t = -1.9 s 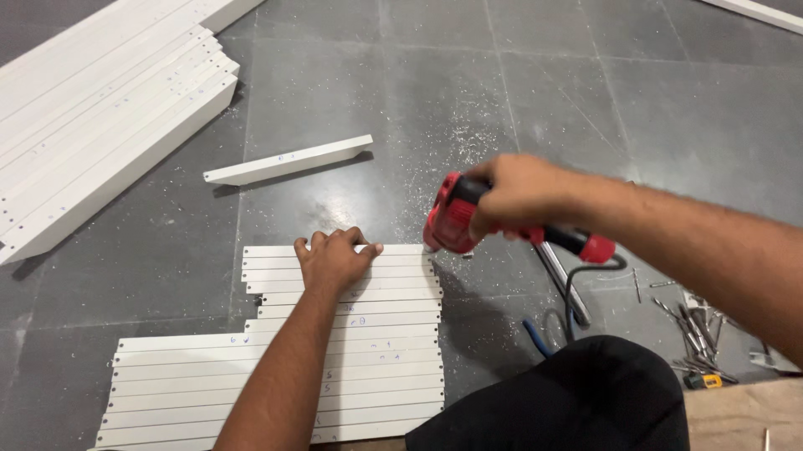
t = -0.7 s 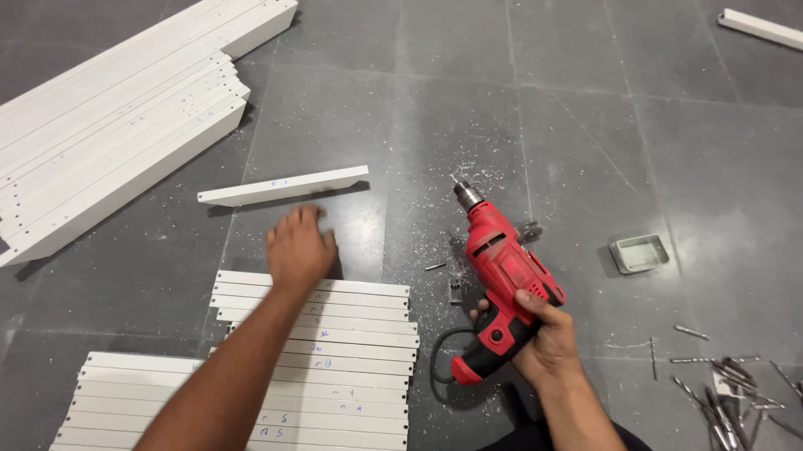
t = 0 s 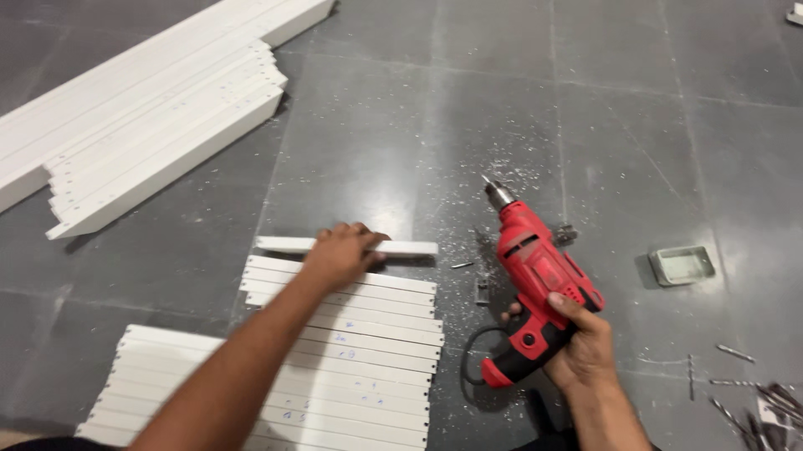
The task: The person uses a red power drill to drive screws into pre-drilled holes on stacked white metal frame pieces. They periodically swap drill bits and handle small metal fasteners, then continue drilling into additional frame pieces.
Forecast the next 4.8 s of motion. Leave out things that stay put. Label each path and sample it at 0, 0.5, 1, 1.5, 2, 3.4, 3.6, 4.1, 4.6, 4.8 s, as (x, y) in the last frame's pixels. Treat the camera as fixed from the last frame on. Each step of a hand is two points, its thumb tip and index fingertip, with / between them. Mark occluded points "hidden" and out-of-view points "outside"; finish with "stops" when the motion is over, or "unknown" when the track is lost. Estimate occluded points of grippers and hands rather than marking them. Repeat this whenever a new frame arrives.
red power drill: (540, 267) (529, 271) (524, 267) (507, 271) (513, 269) (453, 238) (458, 244) (460, 248) (453, 249) (447, 248)
short white metal frame piece: (346, 247) (342, 259) (337, 259) (345, 262) stops
short thin drill bit: (486, 179) (472, 190) hidden hidden hidden hidden hidden hidden hidden hidden
left hand: (384, 252)/(384, 237) (382, 269)/(372, 261) (381, 262)/(371, 263) (389, 263)/(376, 264) stops
right hand: (552, 298)/(533, 278) (542, 298)/(528, 278) (545, 295)/(542, 267) (525, 295)/(530, 262) (535, 294)/(544, 261) (457, 262)/(472, 245) (464, 271)/(473, 241) (458, 276)/(472, 234) (455, 274)/(465, 230) (449, 273)/(464, 238)

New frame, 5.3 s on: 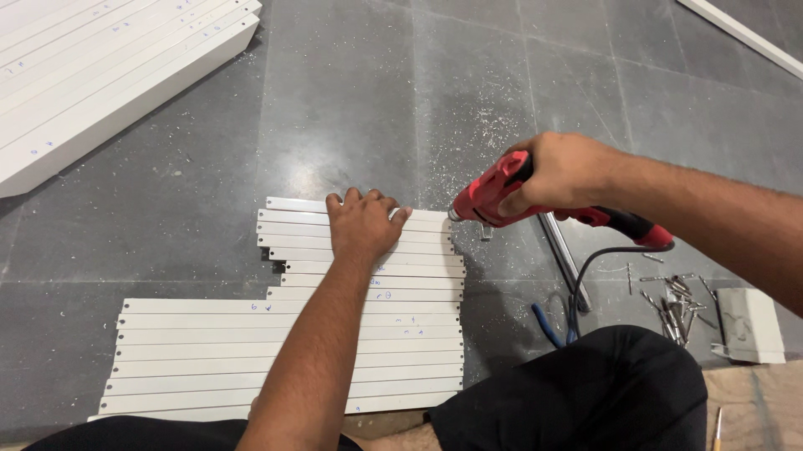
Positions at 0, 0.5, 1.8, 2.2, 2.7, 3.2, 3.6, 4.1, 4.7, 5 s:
red power drill: (498, 192) (483, 194) (567, 244) (543, 229) (538, 219) (523, 184) (503, 186) (526, 196) (668, 219) (537, 283)
left hand: (408, 210)/(391, 210) (408, 211)/(392, 210) (402, 214)/(384, 212) (405, 211)/(388, 210) (406, 208)/(389, 208) (406, 209)/(388, 209) (407, 209)/(391, 210) (405, 210)/(387, 210) (403, 210)/(388, 202) (416, 233)/(428, 234)
right hand: (504, 216)/(505, 181) (508, 226)/(496, 182) (579, 261)/(572, 233) (554, 245)/(554, 217) (546, 238)/(548, 207) (531, 191)/(535, 179) (514, 204)/(515, 186) (530, 205)/(533, 198) (664, 255)/(693, 203) (528, 337)/(573, 295)

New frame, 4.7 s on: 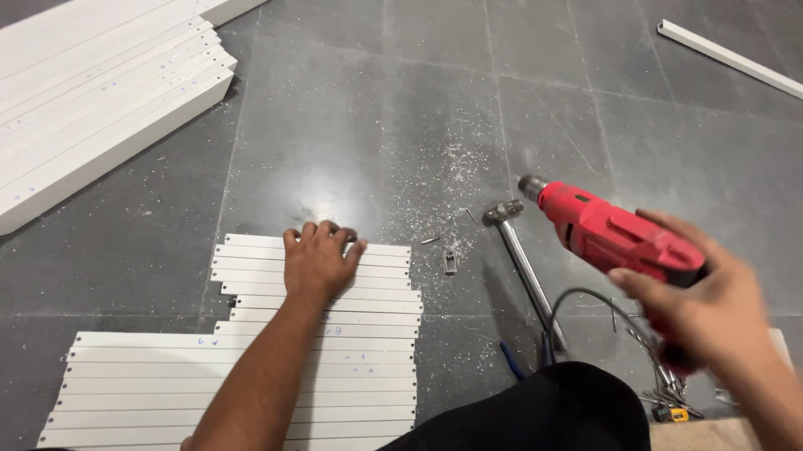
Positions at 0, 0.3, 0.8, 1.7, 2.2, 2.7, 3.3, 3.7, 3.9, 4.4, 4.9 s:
red power drill: (615, 238) (478, 312) (360, 426) (386, 417) (383, 411) (383, 407) (379, 408) (378, 416) (373, 416) (370, 406) (364, 403)
left hand: (362, 241)/(350, 233) (367, 264)/(384, 264) (322, 321)/(331, 340) (343, 316)/(338, 329) (341, 314)/(337, 326) (339, 311)/(338, 328) (337, 306)/(340, 327) (335, 307)/(336, 330) (333, 309)/(334, 330) (320, 308)/(321, 330) (313, 295)/(333, 305)
right hand: (611, 276)/(640, 220) (474, 369)/(511, 324) outside/(392, 401) outside/(410, 381) outside/(408, 376) outside/(408, 375) outside/(409, 381) outside/(407, 386) outside/(408, 384) outside/(408, 373) outside/(408, 377)

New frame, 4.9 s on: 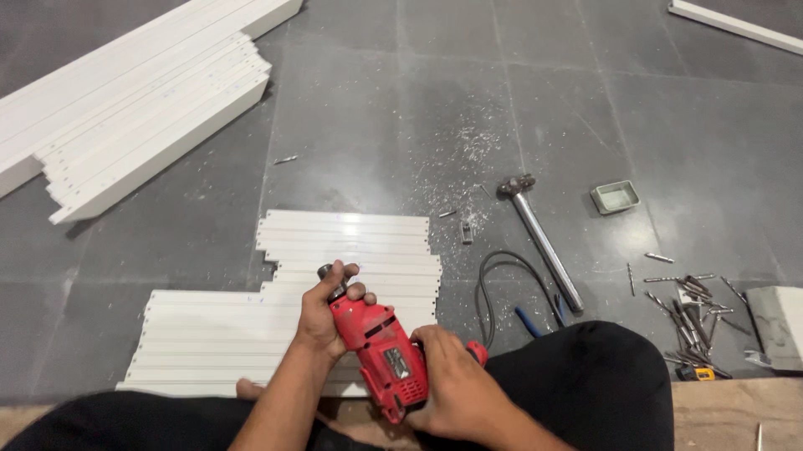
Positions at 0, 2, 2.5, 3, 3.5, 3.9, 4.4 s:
red power drill: (380, 351) (412, 366) (355, 345) (384, 332) (378, 330) (373, 328) (366, 335)
silver screwdriver bit: (659, 258) (645, 266) (488, 199) (413, 188) (412, 180) (414, 183) hidden
left hand: (333, 262)/(351, 272) (264, 281)/(319, 288) (273, 266)/(326, 278) (307, 251)/(358, 269) unknown
right hand: (408, 401)/(417, 329) (634, 282)/(637, 268) (478, 208)/(472, 199) (415, 207)/(405, 200) (415, 200)/(406, 199) (413, 204)/(411, 205) (398, 205)/(395, 214)

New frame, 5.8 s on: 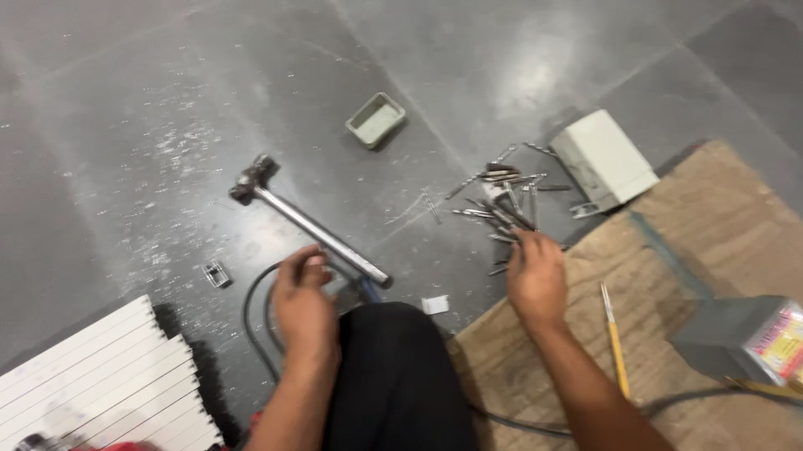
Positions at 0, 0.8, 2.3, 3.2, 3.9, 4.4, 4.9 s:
left hand: (318, 259)/(320, 248) (352, 255)/(357, 245) (354, 259)/(351, 253) outside/(78, 449) outside outside outside
right hand: (512, 249)/(516, 233) (517, 240)/(520, 227) (489, 146)/(507, 154) outside outside outside outside

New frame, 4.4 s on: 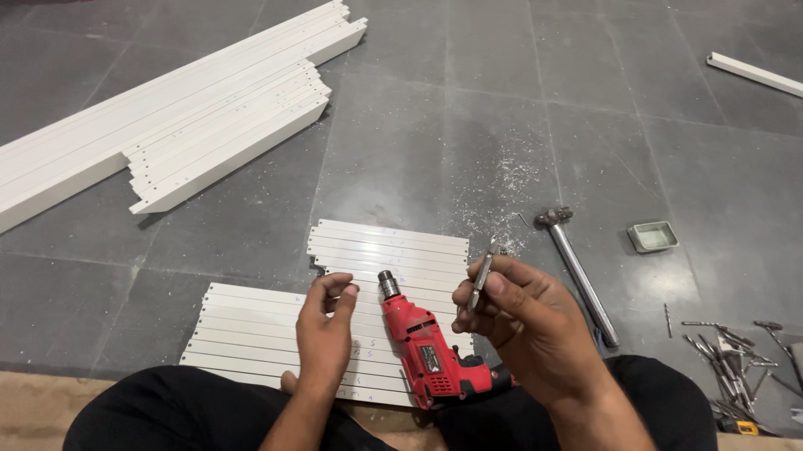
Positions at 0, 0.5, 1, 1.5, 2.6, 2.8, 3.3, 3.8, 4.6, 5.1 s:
steel double-ended driver bit: (481, 282) (458, 286) (458, 284) (552, 240) (782, 411) (785, 407) (763, 406) (762, 407) (766, 412) (770, 400)
left hand: (353, 288)/(351, 279) (364, 290)/(361, 280) (360, 292)/(357, 283) (336, 291)/(332, 282) (698, 323)/(690, 316) (689, 310)/(681, 306) (682, 355)/(678, 354) (687, 361)/(677, 357) (709, 353)/(709, 353) (740, 349)/(731, 337)
right hand: (496, 276)/(472, 275) (469, 291)/(454, 284) (467, 290)/(455, 285) (568, 254)/(550, 234) (773, 413)/(788, 409) (775, 411)/(802, 406) (757, 406)/(775, 402) (759, 406)/(769, 404) (763, 408)/(774, 415) (773, 410)/(783, 395)

